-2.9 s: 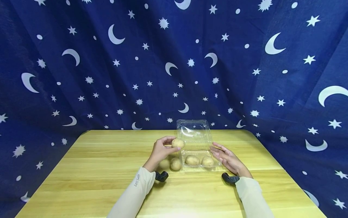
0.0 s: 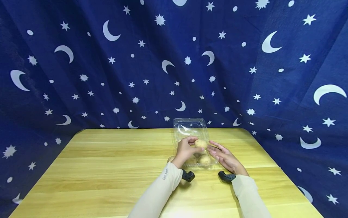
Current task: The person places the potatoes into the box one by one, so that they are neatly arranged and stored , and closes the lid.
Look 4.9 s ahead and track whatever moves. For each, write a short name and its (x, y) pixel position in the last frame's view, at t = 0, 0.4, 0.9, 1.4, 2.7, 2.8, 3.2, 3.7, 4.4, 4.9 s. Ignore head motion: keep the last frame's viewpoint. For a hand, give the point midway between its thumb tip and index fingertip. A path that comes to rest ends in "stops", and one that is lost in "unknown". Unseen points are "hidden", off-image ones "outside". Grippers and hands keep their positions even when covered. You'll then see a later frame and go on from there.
left hand: (205, 145) (207, 146) (209, 148) (209, 150) (205, 148) (205, 147) (204, 146) (201, 147) (191, 146) (186, 148)

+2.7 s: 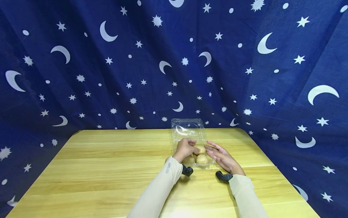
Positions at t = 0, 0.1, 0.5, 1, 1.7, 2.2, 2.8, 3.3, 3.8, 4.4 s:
left hand: (203, 148) (202, 147) (202, 146) (199, 147) (189, 147) (184, 148) (176, 148) (172, 151) (174, 156) (175, 162)

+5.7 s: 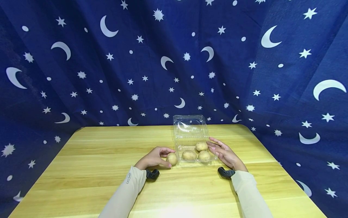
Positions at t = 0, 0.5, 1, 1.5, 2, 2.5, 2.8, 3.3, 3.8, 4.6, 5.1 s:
round potato: (172, 159) (170, 157) (169, 153) (168, 150) (169, 144) (174, 143) (176, 142) (181, 142) (185, 141) (189, 142) (188, 143)
left hand: (177, 161) (175, 158) (173, 155) (172, 151) (173, 146) (177, 145) (181, 144) (185, 143) (191, 143) (194, 144) (194, 145)

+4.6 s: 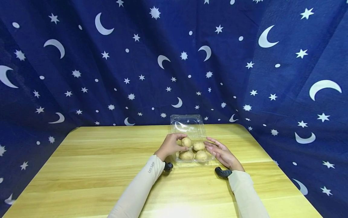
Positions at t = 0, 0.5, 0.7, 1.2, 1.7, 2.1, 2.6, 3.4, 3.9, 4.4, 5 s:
round potato: (186, 142) (185, 143) (185, 144) (184, 146) (180, 147) stops
left hand: (192, 144) (191, 145) (191, 145) (189, 145) (187, 143) (182, 139) (175, 135) (176, 142) stops

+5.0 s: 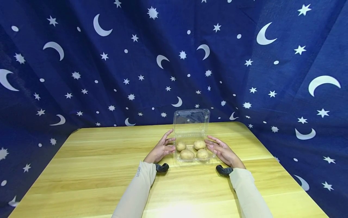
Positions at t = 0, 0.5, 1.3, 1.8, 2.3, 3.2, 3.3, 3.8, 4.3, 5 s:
clear plastic box with hinged lid: (192, 137) (193, 139) (194, 143) (194, 145) (193, 147) stops
left hand: (177, 139) (177, 140) (178, 141) (175, 139) (178, 138) (180, 143) (180, 144) (181, 146) stops
right hand: (214, 142) (214, 141) (215, 138) (215, 138) (219, 136) (216, 139) (216, 140) (213, 142) (213, 145) (213, 146)

